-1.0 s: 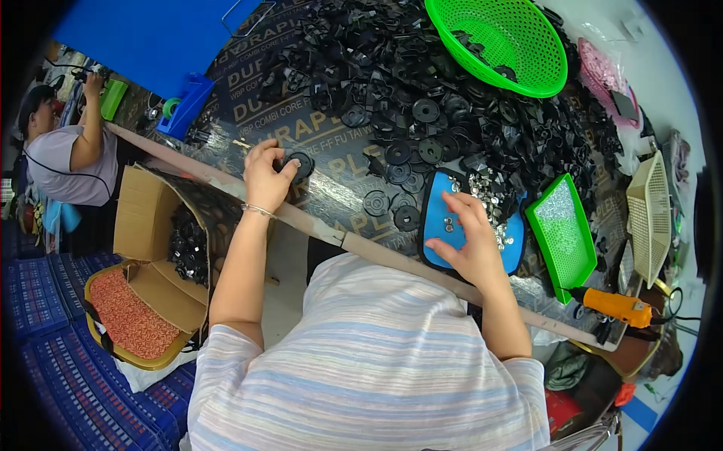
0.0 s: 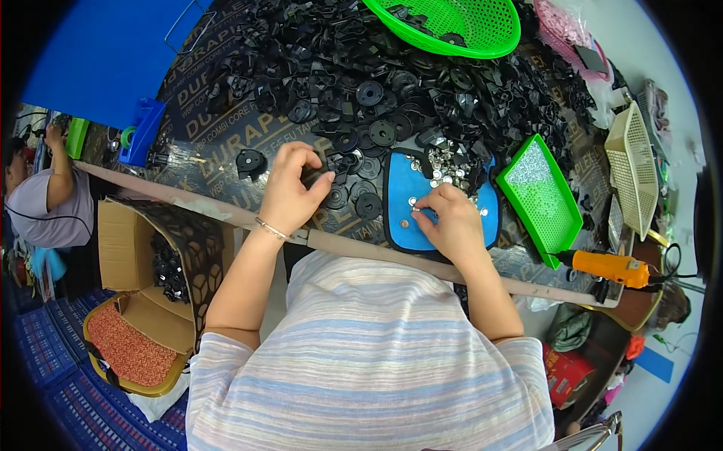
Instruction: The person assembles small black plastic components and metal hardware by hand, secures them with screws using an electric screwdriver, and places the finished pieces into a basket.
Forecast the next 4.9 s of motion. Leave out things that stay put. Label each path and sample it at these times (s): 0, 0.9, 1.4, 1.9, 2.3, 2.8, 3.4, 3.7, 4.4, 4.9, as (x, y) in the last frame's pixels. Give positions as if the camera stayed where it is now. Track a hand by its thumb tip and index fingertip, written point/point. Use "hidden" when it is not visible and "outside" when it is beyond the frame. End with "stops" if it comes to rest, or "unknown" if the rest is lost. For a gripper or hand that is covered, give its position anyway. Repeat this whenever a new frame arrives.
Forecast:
black plastic housing: (313, 177) (392, 213) (389, 215) (365, 212) (371, 197) (369, 203) (366, 204) (279, 199) (251, 191) (251, 191)
small silver metal nut: (415, 206) (402, 214) (391, 214) (368, 210) hidden hidden hidden hidden hidden hidden
round black plastic disc: (383, 132) (383, 132) (383, 132) (385, 136) (375, 196) (372, 202) (368, 204) (280, 197) (251, 189) (251, 189)
left hand: (329, 176)/(315, 168) (383, 203)/(397, 202) (379, 204)/(391, 206) (354, 203)/(367, 203) (354, 187)/(369, 180) (350, 191)/(366, 185) (353, 196)/(363, 188) (281, 197)/(281, 186) (328, 146)/(307, 139) (331, 147)/(308, 133)
right hand: (420, 216)/(422, 209) (410, 215)/(411, 211) (406, 203)/(408, 194) (381, 150)/(393, 122) (379, 217)/(371, 177) (381, 221)/(366, 183) (369, 224)/(357, 186) (382, 209)/(374, 164) (413, 174)/(415, 160) (418, 207)/(416, 195)

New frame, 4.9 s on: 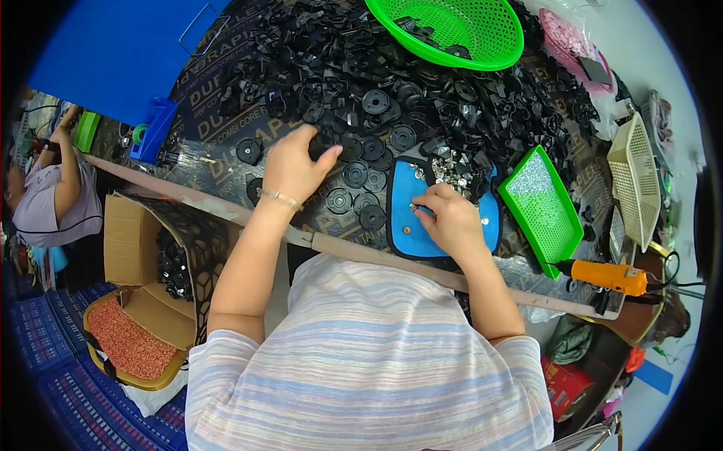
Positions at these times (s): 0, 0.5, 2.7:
black plastic housing: (322, 147) (377, 250) (353, 225)
small silver metal nut: (413, 207) (414, 211) (351, 222)
left hand: (338, 153)/(316, 138) (368, 270)/(382, 235) (336, 212)/(358, 205)
right hand: (420, 214)/(419, 202) (419, 220)/(422, 208) (410, 149)/(407, 125)

